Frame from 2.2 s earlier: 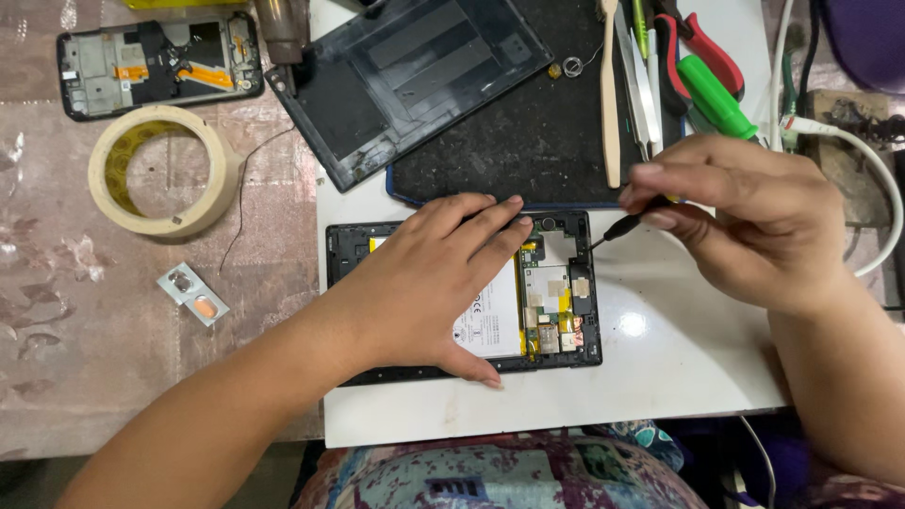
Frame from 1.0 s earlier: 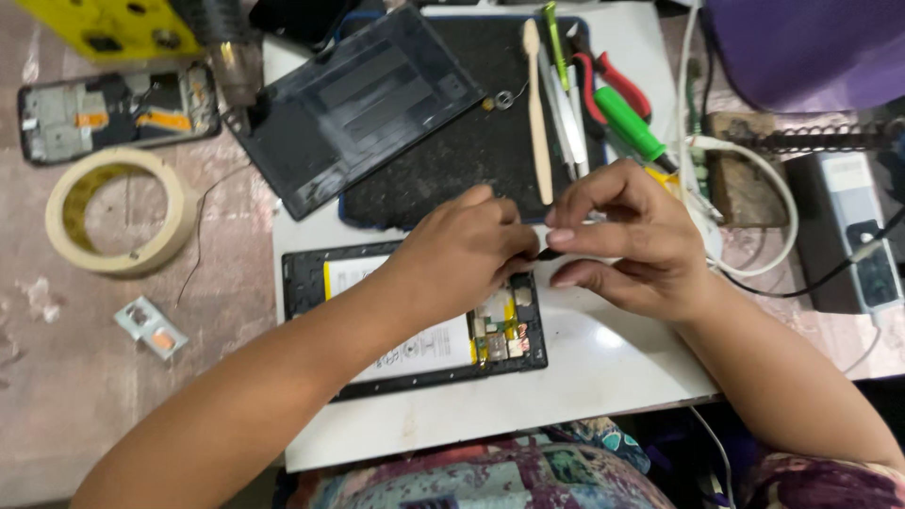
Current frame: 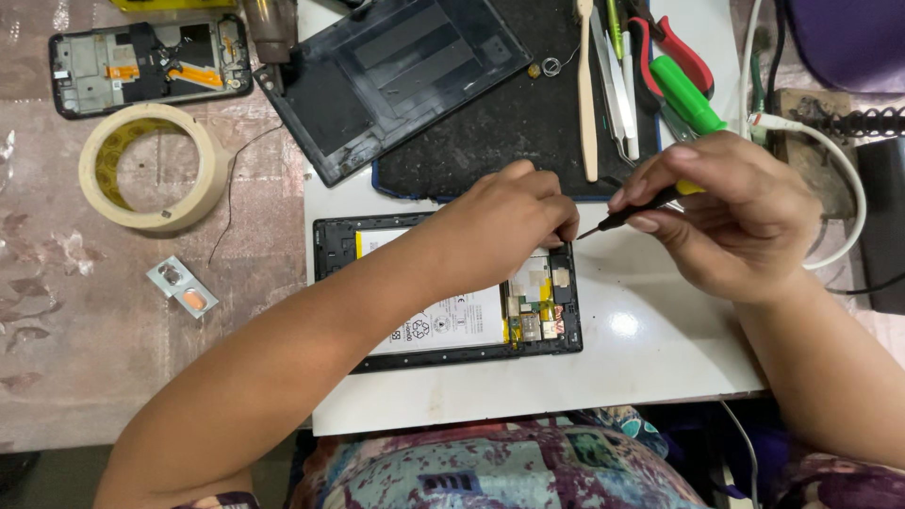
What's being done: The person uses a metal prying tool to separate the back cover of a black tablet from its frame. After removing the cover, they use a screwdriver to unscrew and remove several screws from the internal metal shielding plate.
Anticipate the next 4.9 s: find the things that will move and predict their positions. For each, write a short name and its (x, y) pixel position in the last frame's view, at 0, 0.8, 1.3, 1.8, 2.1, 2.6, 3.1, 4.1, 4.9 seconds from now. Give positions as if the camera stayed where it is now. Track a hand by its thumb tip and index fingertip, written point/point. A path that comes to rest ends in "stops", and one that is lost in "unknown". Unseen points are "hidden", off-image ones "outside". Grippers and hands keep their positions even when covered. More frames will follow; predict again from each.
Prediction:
black precision screwdriver with yellow cap: (643, 205) (600, 233) (599, 235) (667, 199) (639, 208) (620, 223) (614, 235) (635, 215) (602, 244)
right hand: (637, 217)/(666, 152) (622, 245)/(619, 223) (620, 250)/(609, 234) (655, 202)/(720, 120) (640, 225)/(664, 160) (621, 235)/(621, 203) (621, 255)/(629, 238) (621, 230)/(650, 176) (624, 241)/(621, 238)

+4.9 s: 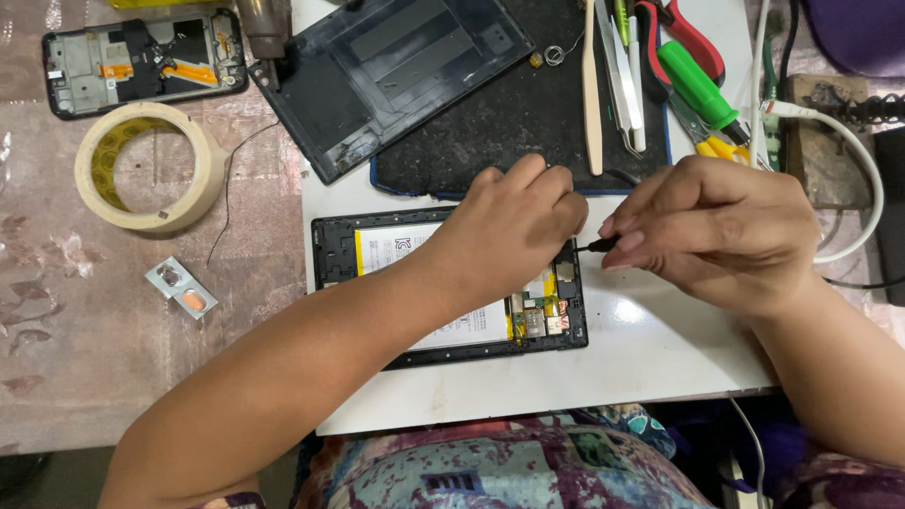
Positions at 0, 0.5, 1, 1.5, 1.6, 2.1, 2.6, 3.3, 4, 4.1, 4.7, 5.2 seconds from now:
black precision screwdriver with yellow cap: (608, 245) (610, 243) (602, 249) (602, 245) (609, 239) (592, 250) (591, 255) (591, 258) (646, 206) (656, 201) (586, 232) (575, 240)
silver pill blister pack: (180, 288) (180, 288) (180, 288) (180, 288) (180, 288) (180, 288) (180, 288) (180, 288) (180, 288) (180, 288) (166, 261) (179, 310)
left hand: (562, 229)/(568, 228) (565, 218)/(571, 210) (565, 241)/(579, 229) (562, 250)/(579, 238) (562, 250)/(579, 238) (565, 259)/(575, 246) (568, 268)/(565, 250) (564, 250)/(572, 241) (524, 145)/(517, 137) (486, 111)/(479, 102) (386, 94)/(381, 84) (474, 215)/(465, 172)
right hand: (631, 242)/(628, 238) (626, 284)/(630, 231) (625, 256)/(621, 241) (624, 242)/(614, 222) (624, 236)/(624, 210) (631, 259)/(612, 252) (626, 297)/(615, 261) (634, 263)/(622, 260) (658, 207)/(683, 141) (658, 209)/(683, 141) (583, 250)/(579, 234) (595, 249)/(572, 228)

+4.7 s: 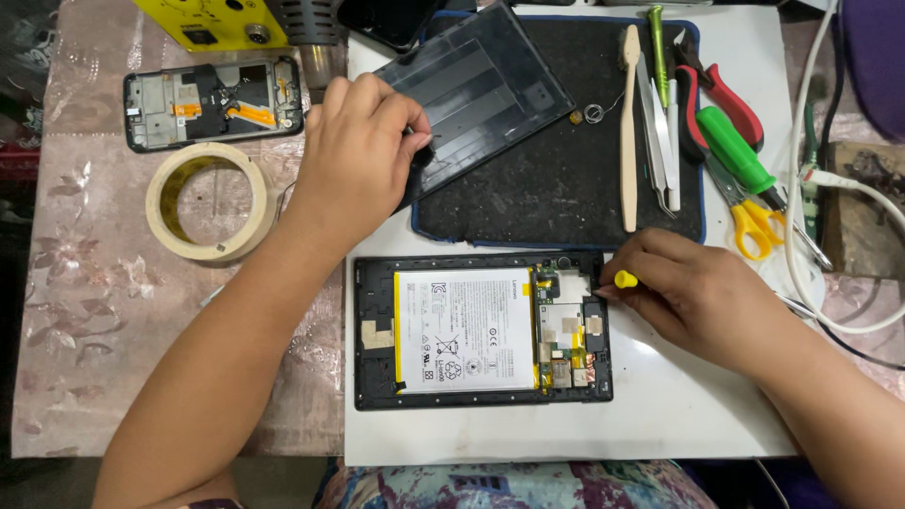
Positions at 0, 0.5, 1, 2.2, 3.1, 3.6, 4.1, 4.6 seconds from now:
black precision screwdriver with yellow cap: (619, 283) (607, 288) (610, 294) (589, 105) (726, 196) (689, 226) (664, 262) (660, 262)
opened black tablet with white battery: (482, 331) (482, 331) (478, 327) (480, 321) (468, 272) stops
silver pill blister pack: (211, 297) (220, 345) (234, 349) stops
left hand: (425, 139)/(421, 129) (507, 264)/(500, 218) (539, 417)/(560, 275) (534, 421)/(557, 261) (526, 355)/(536, 213) (533, 356)/(537, 216) stops
right hand: (616, 301)/(612, 284) (627, 299)/(605, 276) (639, 304)/(612, 278) (577, 134)/(569, 118) (726, 188)/(688, 186) (665, 243)/(703, 186) (646, 269)/(677, 219) (650, 270)/(681, 223)

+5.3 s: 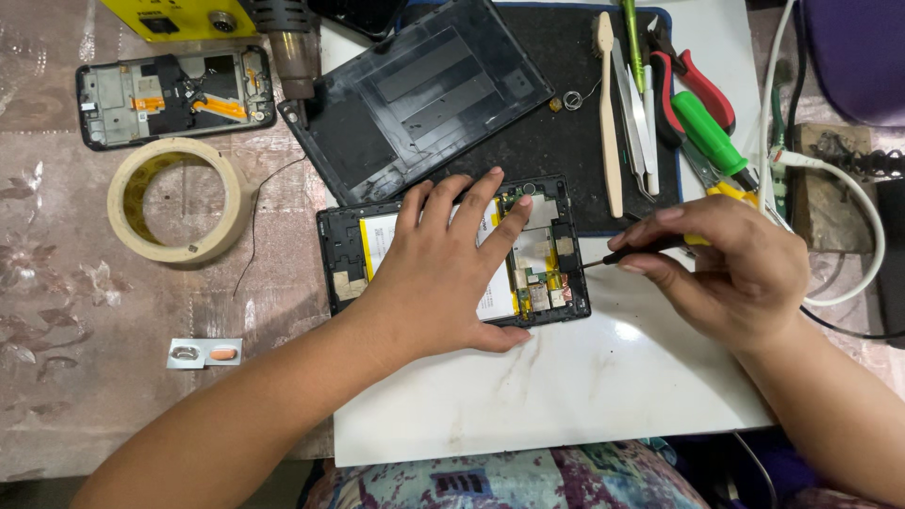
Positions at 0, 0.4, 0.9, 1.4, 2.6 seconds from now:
black precision screwdriver with yellow cap: (648, 247) (620, 270) (634, 254) (624, 263) (637, 231)
left hand: (522, 343)/(522, 201) (520, 339)/(522, 200) (524, 342)/(522, 197) (522, 343)/(518, 197) (560, 306)/(543, 185)
right hand: (626, 254)/(663, 215) (617, 282)/(635, 263) (637, 251)/(641, 229) (640, 261)/(645, 238) (637, 239)/(662, 222)

